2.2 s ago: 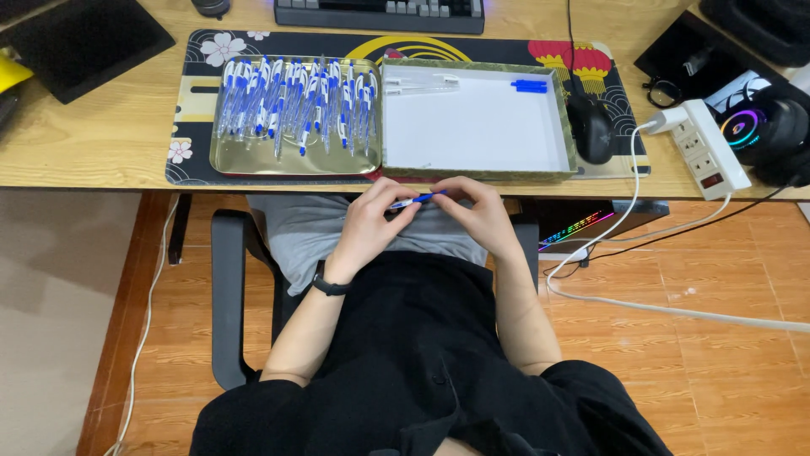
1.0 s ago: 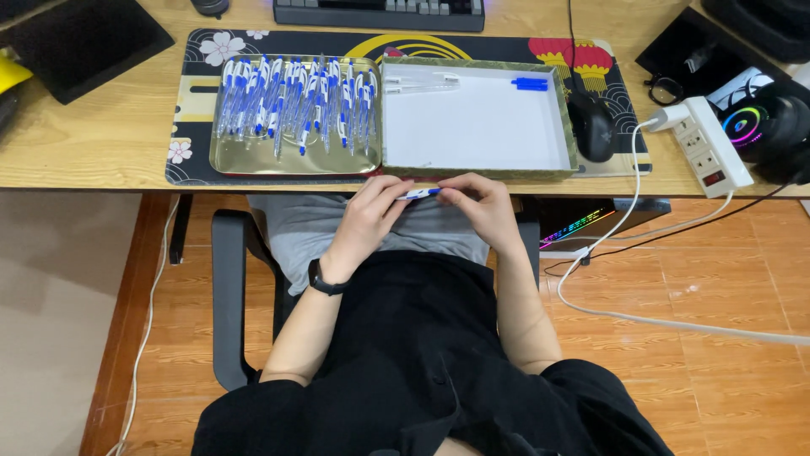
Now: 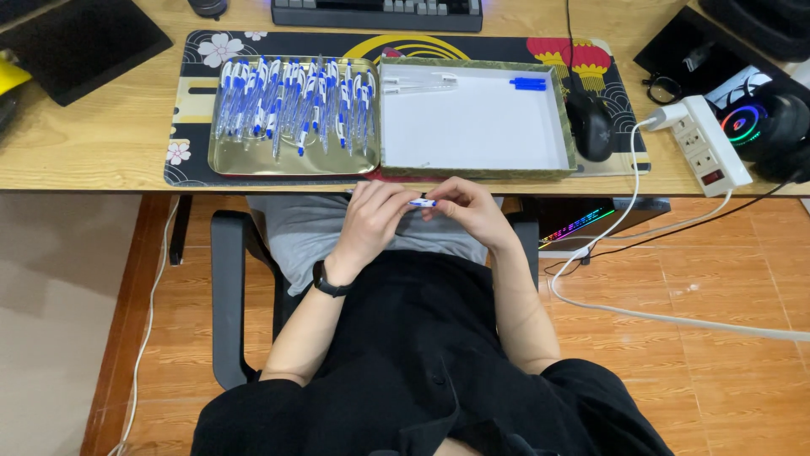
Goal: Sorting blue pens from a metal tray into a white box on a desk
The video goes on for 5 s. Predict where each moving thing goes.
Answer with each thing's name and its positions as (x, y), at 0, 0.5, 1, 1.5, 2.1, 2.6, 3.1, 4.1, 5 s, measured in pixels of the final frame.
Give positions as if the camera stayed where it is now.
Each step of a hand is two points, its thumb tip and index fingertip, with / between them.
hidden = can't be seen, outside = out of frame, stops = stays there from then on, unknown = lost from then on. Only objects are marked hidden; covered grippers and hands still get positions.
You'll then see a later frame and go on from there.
blue and white retractable pen: (410, 203) (403, 201) (400, 202) (405, 201) (417, 215) (413, 202) (418, 207) (399, 182) (400, 199)
left hand: (414, 202)/(418, 196) (413, 204)/(421, 188) (410, 204)/(410, 197) (410, 202)/(411, 196) (425, 219)/(429, 207) (416, 205)/(420, 196) (416, 203)/(426, 199) (394, 185)/(402, 170) (411, 206)/(399, 165)
right hand: (431, 205)/(426, 196) (437, 194)/(421, 190) (448, 187)/(422, 189) (441, 191)/(420, 191) (450, 217)/(433, 209) (456, 189)/(421, 194) (455, 187)/(423, 197) (547, 140)/(524, 139) (574, 120)/(592, 95)

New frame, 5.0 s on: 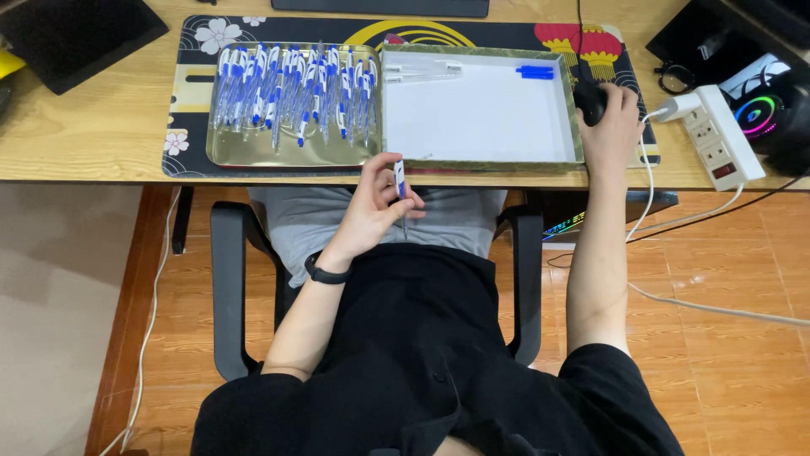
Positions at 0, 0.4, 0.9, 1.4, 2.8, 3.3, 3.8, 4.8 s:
black wired computer mouse: (594, 105) (596, 104) (595, 104) (595, 104) (595, 101) (597, 104) (605, 108) (605, 120)
left hand: (412, 201)/(400, 159) (400, 184)/(394, 150) (410, 193)/(389, 150) (410, 190)/(385, 143) (326, 68)/(310, 73) (478, 206)/(485, 201) (521, 444)/(485, 394) (447, 239)/(452, 234)
right hand: (581, 111)/(601, 86) (588, 109)/(610, 80) (586, 113)/(612, 88) (586, 111)/(612, 79) (586, 111)/(614, 74) (588, 108)/(617, 83) (601, 96)/(626, 79) (433, 84)/(433, 76)

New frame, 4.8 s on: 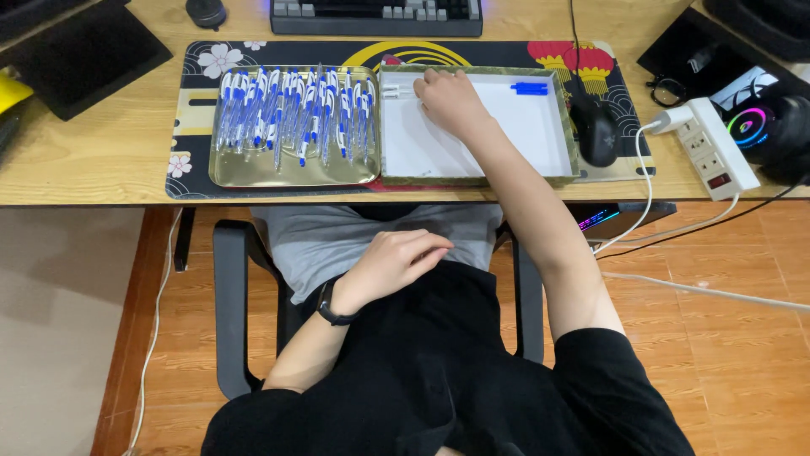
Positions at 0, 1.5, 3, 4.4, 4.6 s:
clear pen barrel with white clip: (415, 91) (360, 167) (337, 182) (348, 184) (348, 184)
left hand: (442, 253)/(447, 247) (347, 180)/(341, 172) (337, 178)/(356, 170) (351, 180)/(369, 177) (352, 180)/(369, 178)
right hand: (427, 101)/(427, 93) (390, 173)/(387, 148) (390, 160)/(388, 148) stops

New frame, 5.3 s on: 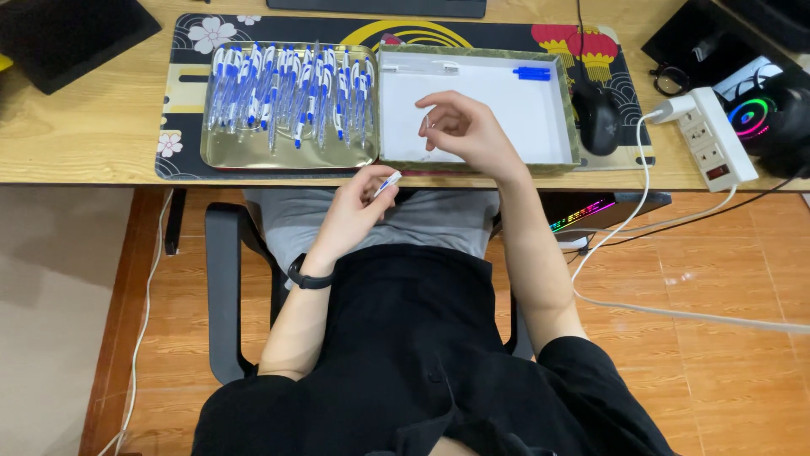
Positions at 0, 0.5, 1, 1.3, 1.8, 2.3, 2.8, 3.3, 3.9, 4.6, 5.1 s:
thin pen ink refill: hidden hidden hidden hidden hidden hidden (508, 135) (433, 192) (424, 191) hidden hidden
left hand: (394, 190)/(398, 173) (397, 190)/(401, 176) (399, 187)/(406, 174) (398, 188)/(406, 170) (398, 184)/(406, 166) (398, 181)/(406, 164) (398, 185)/(404, 171) (413, 203)/(417, 185) (410, 196)/(414, 188) (413, 199)/(416, 189) (398, 185)/(399, 172)
right hand: (427, 138)/(418, 106) (409, 178)/(404, 170) (415, 182)/(406, 170) (503, 131)/(507, 125) (523, 162)/(524, 155) (525, 164)/(528, 162) (516, 145)/(515, 140) (450, 191)/(439, 187) (443, 190)/(432, 185) (415, 200)/(411, 189) (498, 88)/(499, 85)

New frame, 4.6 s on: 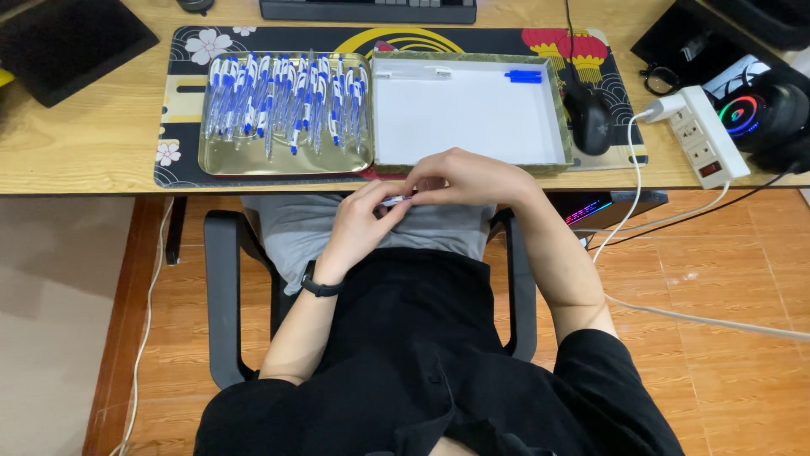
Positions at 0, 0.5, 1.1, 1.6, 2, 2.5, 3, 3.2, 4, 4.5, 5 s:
blue pen plunger: (525, 80) hidden hidden (513, 84) (490, 88) (434, 164) (426, 193) (425, 194) (412, 192) stops
left hand: (407, 204)/(409, 194) (392, 191)/(393, 178) (393, 192)/(395, 179) (395, 194)/(400, 185) (396, 197)/(401, 183) (401, 202)/(404, 189) stops
right hand: (408, 204)/(404, 194) (489, 94)/(490, 91) (519, 82)/(522, 83) (518, 89)/(518, 84) (494, 99)/(486, 79) (432, 169)/(422, 157) (412, 200)/(409, 196) (413, 202)/(408, 196) (420, 195)/(415, 185) (424, 193)/(422, 189) (429, 191)/(426, 189)

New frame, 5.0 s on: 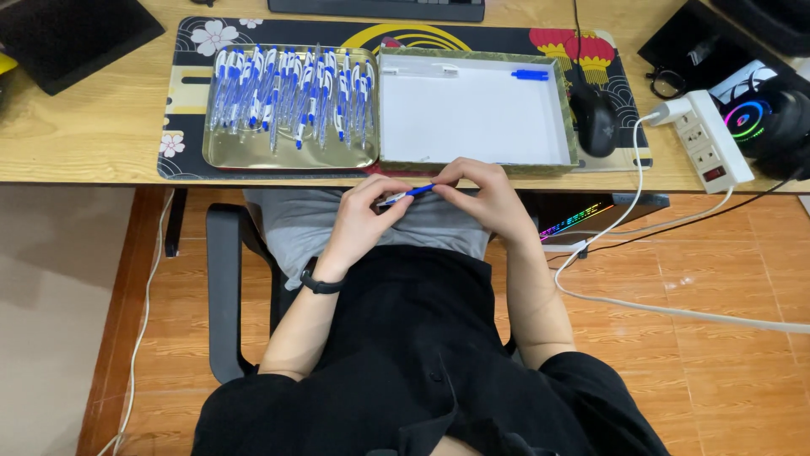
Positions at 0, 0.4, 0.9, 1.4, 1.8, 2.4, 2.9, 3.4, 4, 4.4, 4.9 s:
clear pen barrel with white clip: (386, 203) (389, 204) (395, 206) (398, 209) (400, 209) (409, 205) (407, 199) (410, 197) (410, 203) (415, 202) (407, 193)
black wired computer mouse: (594, 122) (594, 122) (594, 122) (594, 122) (594, 122) (594, 122) (594, 122) (594, 122) (594, 122) (596, 113) (588, 105)
left hand: (409, 199)/(412, 187) (413, 200)/(416, 189) (409, 206)/(418, 178) (416, 211)/(431, 193) (414, 211)/(430, 194) (420, 208)/(433, 192) (408, 198)/(412, 191) (409, 200)/(417, 194) (415, 205)/(425, 191) (421, 209)/(429, 193) (418, 204)/(423, 175)
right hand: (436, 188)/(433, 186) (429, 194)/(426, 191) (426, 198)/(422, 195) (432, 212)/(432, 206) (426, 215)/(428, 211) (432, 203)/(435, 220) (436, 199)/(415, 192) (451, 190)/(418, 185) (452, 197)/(434, 185) (602, 93)/(613, 80) (579, 111)/(602, 85)

